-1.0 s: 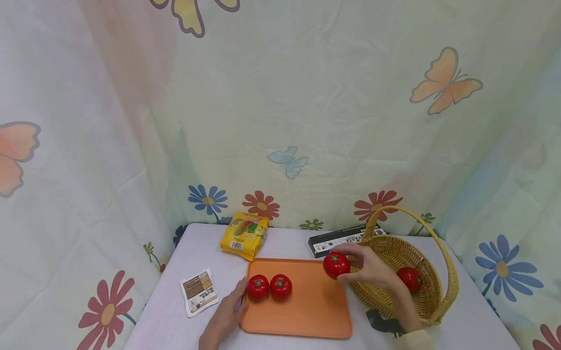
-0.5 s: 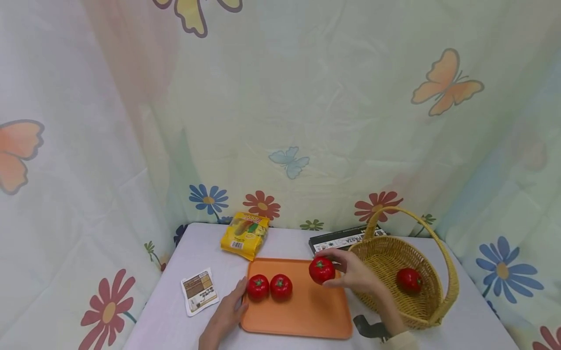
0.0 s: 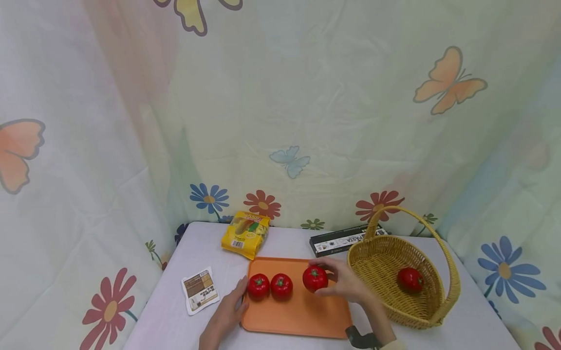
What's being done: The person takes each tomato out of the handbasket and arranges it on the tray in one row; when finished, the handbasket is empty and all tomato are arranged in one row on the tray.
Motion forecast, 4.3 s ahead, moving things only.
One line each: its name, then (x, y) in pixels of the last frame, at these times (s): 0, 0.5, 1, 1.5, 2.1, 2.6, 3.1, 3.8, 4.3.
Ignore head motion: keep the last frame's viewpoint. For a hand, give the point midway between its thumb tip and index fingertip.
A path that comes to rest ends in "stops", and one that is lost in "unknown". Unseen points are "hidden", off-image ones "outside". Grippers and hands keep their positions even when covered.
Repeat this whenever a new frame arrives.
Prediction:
red tomato: (315, 279) (310, 283) (307, 286) stops
right hand: (323, 277) (317, 281) (314, 283) (312, 284) (311, 286) (312, 288) (312, 283) (337, 254) (370, 246)

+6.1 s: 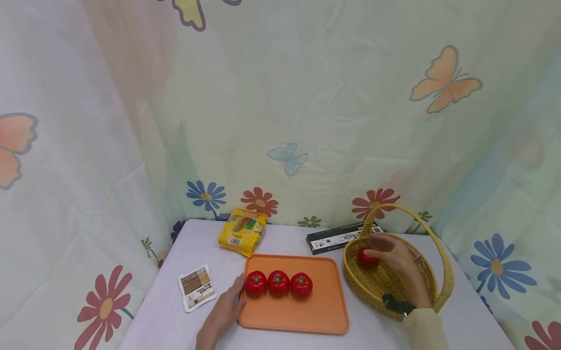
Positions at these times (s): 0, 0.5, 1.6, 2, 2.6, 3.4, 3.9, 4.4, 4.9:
red tomato: (368, 257) (370, 258) (372, 262) (371, 262) (371, 262) (354, 259) (335, 264) (324, 274) (326, 281)
right hand: (379, 243) (381, 248) (380, 254) (380, 255) (380, 254) (363, 254) (343, 258) (330, 270) (330, 277)

